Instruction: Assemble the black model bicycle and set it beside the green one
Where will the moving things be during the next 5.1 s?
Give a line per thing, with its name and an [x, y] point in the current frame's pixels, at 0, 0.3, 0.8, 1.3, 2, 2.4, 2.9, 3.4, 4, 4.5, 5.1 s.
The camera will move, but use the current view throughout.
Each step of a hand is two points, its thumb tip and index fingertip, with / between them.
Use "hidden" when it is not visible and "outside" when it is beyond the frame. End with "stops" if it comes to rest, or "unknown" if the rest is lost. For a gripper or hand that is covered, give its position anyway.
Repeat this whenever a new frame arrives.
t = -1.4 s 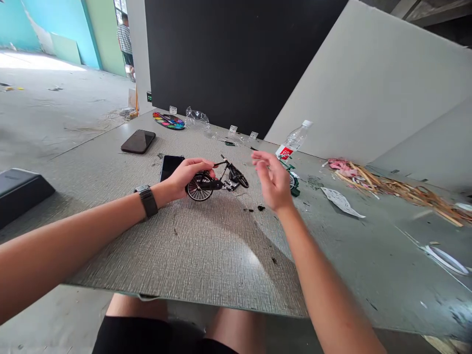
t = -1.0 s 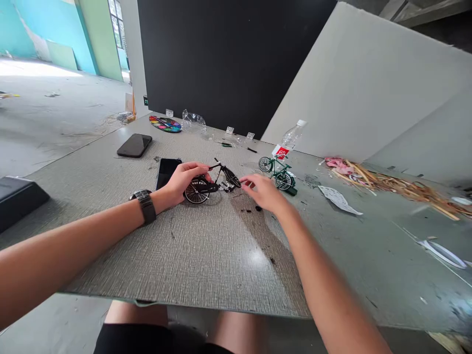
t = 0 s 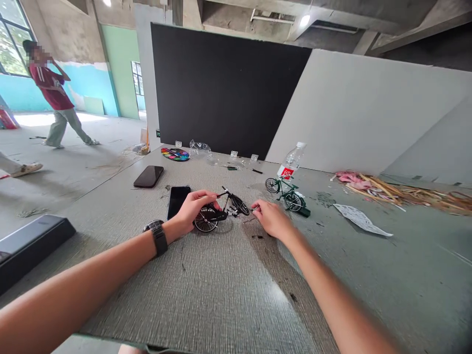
small black screwdriver: [254, 208] [258, 208] [260, 204] [252, 209] [251, 213] [249, 213] [249, 212] [244, 215] [247, 213] hidden hidden
left hand: [218, 196]/[218, 200] [219, 196]/[217, 199] [217, 197]/[217, 199] [217, 196]/[216, 199] [217, 196]/[217, 201] [218, 197]/[218, 201] [219, 196]/[217, 199] [211, 190]/[210, 191] [212, 191]/[210, 193] stops
right hand: [255, 210]/[251, 208] [260, 208]/[255, 208] [259, 204]/[255, 207] [247, 211]/[243, 213] [248, 212]/[243, 215] [246, 213]/[243, 215] [245, 212]/[243, 216] [241, 214]/[231, 213] [242, 211]/[237, 214] [249, 210]/[240, 207] [242, 210]/[239, 217]

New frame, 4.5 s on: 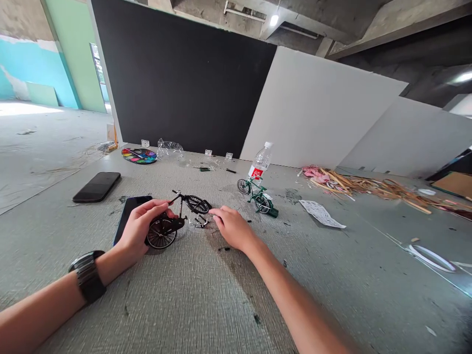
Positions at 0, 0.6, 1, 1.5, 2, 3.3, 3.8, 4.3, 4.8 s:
black model bicycle: [176, 221] [177, 222] [176, 222] [176, 223] [177, 223] [177, 224] [177, 225] [179, 227] [180, 241]
left hand: [171, 203]/[170, 203] [170, 203]/[170, 206] [170, 203]/[170, 206] [171, 204]/[171, 206] [171, 205]/[170, 205] [172, 206]/[172, 207] [172, 205]/[172, 207] [177, 210]/[178, 212] [185, 226]/[193, 204]
right hand: [216, 216]/[208, 214] [210, 217]/[207, 224] [211, 217]/[208, 225] [211, 215]/[209, 223] [214, 217]/[205, 219] [212, 219]/[208, 225] [211, 218]/[207, 222] [215, 210]/[203, 204] [212, 212]/[203, 206]

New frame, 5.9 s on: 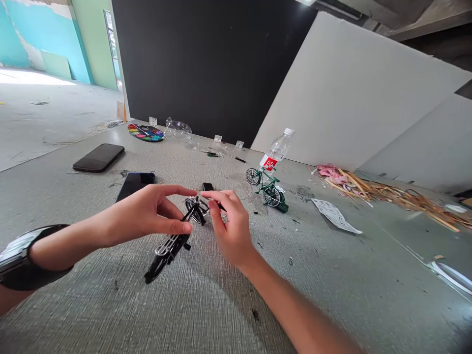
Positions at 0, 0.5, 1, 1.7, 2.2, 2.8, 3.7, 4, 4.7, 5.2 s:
small black screwdriver: [218, 205] [214, 207] [214, 208] [214, 210] [214, 207] [212, 210] [215, 212] [211, 213] [217, 210] [203, 203]
right hand: [212, 203]/[201, 195] [209, 206]/[197, 196] [209, 205]/[198, 196] [208, 206]/[196, 196] [209, 204]/[201, 194] [205, 206]/[203, 198] [203, 203]/[201, 208] [202, 206]/[198, 205] [202, 201]/[197, 206] [206, 208]/[200, 204]

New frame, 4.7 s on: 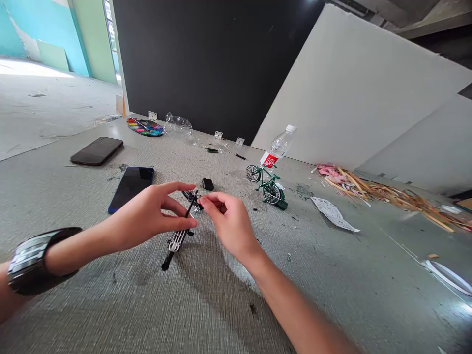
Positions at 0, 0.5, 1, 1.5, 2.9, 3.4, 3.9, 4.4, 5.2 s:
black model bicycle: [182, 228] [182, 227] [183, 225] [182, 224] [182, 225] [183, 223] [182, 223] [176, 219] [172, 220]
small black screwdriver: [218, 206] [204, 199] [208, 198] [220, 200] [221, 201] [220, 205] [219, 207] [228, 197] [236, 193]
left hand: [198, 222]/[196, 189] [198, 222]/[197, 188] [197, 218]/[195, 185] [196, 216]/[195, 184] [198, 218]/[196, 184] [197, 216]/[192, 184] [196, 216]/[193, 184] [191, 202]/[197, 179] [173, 209]/[200, 192]
right hand: [204, 198]/[198, 202] [207, 204]/[201, 201] [211, 205]/[201, 197] [218, 199]/[207, 187] [217, 195]/[215, 190] [212, 199]/[214, 187] [208, 196]/[220, 195] [223, 190]/[217, 190] [226, 188]/[223, 196]

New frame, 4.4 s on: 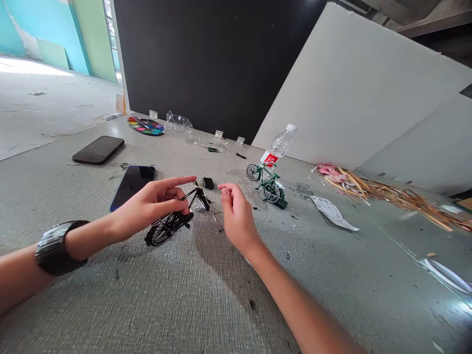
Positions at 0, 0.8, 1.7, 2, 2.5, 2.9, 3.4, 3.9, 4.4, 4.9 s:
black model bicycle: [178, 217] [173, 218] [180, 232] [188, 226] stops
small black screwdriver: [229, 196] [236, 191] [225, 205] hidden hidden hidden [230, 202] [233, 201] [231, 200] [226, 205]
silver miniature handlebar: hidden hidden [207, 206] [221, 192] [197, 202] [189, 205] [186, 202] [186, 202] [185, 196] [187, 196]
left hand: [192, 200]/[198, 178] [175, 207]/[201, 190] [178, 217]/[200, 206] [191, 209]/[198, 192] [192, 208]/[196, 198] [189, 203]/[192, 199] [189, 199]/[189, 198] [188, 197]/[187, 198] [186, 197]/[188, 191] [190, 207]/[194, 185]
right hand: [223, 189]/[217, 189] [227, 187]/[223, 195] [216, 206]/[217, 207] [226, 193]/[226, 194] [207, 208]/[204, 206] [241, 181]/[241, 188] [222, 205]/[224, 208] [229, 202]/[230, 207] [219, 195]/[215, 190] [210, 199]/[206, 202]

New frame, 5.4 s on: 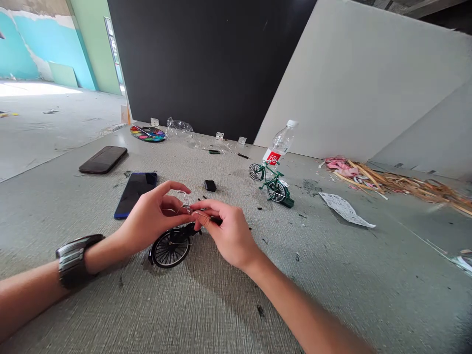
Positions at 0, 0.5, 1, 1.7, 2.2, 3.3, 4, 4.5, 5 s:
small black screwdriver: [215, 219] [218, 215] [221, 210] [218, 212] [218, 212] [218, 214] [218, 212] [215, 216] [232, 204]
silver miniature handlebar: [187, 205] [196, 208] [191, 206] [196, 207] [194, 207] [196, 209] [196, 208] [196, 212] [190, 209]
left hand: [195, 216]/[190, 195] [194, 204]/[201, 200] [190, 199]/[189, 201] [191, 204]/[192, 204] [189, 202]/[194, 203] [193, 207]/[196, 205] [193, 206]/[195, 200] [192, 213]/[200, 212] [189, 209]/[192, 210]
right hand: [193, 214]/[188, 207] [202, 212]/[196, 211] [210, 207]/[206, 207] [208, 209]/[206, 208] [204, 207]/[208, 209] [203, 208]/[207, 210] [201, 205]/[203, 212] [202, 211]/[200, 214] [215, 196]/[214, 197]

